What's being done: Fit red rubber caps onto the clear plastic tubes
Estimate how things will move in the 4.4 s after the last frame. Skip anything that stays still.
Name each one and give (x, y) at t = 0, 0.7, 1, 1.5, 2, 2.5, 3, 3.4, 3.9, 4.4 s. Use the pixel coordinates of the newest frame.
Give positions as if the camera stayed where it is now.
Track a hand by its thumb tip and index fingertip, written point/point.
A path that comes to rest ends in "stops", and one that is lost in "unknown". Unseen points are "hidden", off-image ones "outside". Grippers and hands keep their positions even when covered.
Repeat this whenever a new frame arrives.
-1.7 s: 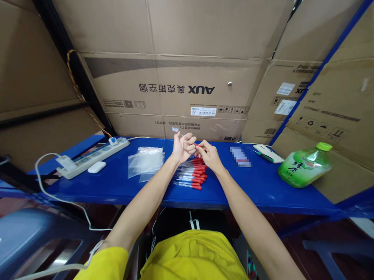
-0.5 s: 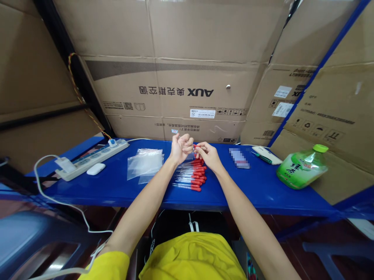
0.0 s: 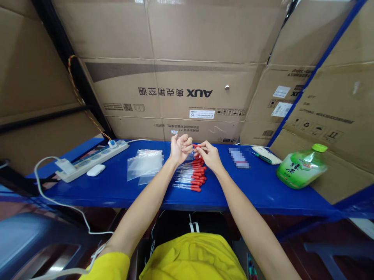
red rubber cap: (198, 146) (198, 147) (198, 146) (198, 157) hidden hidden hidden hidden hidden hidden
clear plastic tube: (192, 145) (193, 146) (193, 145) (187, 162) hidden hidden hidden hidden hidden hidden
red rubber cap: hidden hidden hidden hidden hidden (202, 156) (201, 155) (206, 144) (200, 145) (201, 145)
clear plastic tube: hidden hidden hidden hidden (189, 156) (191, 153) (192, 149) (196, 145) stops
left hand: (179, 133)/(181, 142) (181, 135)/(183, 144) (181, 133)/(185, 140) (184, 145)/(184, 148) (191, 160)/(191, 159) (192, 155)/(191, 156) (195, 147)/(194, 150) (197, 147)/(197, 148) stops
right hand: (196, 148)/(198, 149) (197, 148)/(199, 150) (197, 147)/(198, 148) (196, 158)/(196, 160) (206, 145)/(205, 154) (203, 158)/(200, 155) (203, 158)/(201, 156) (206, 145)/(204, 145) (201, 148)/(199, 146) (201, 148)/(200, 148)

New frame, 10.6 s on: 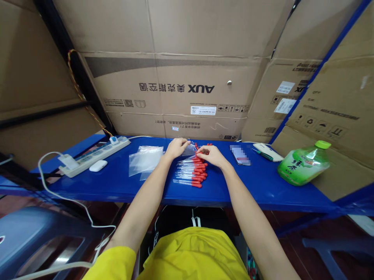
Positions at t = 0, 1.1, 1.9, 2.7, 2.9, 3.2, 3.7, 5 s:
clear plastic tube: (187, 145) (196, 146) (197, 144) (193, 146) stops
left hand: (190, 142)/(190, 146) (199, 146)/(199, 147) (200, 144)/(199, 146) (198, 148)/(195, 149) stops
right hand: (198, 155)/(197, 155) (200, 146)/(200, 146) (201, 144)/(202, 146) (208, 150)/(206, 149) (205, 153)/(203, 150) (204, 153)/(203, 151) (201, 150)/(200, 147) (200, 149)/(199, 149)

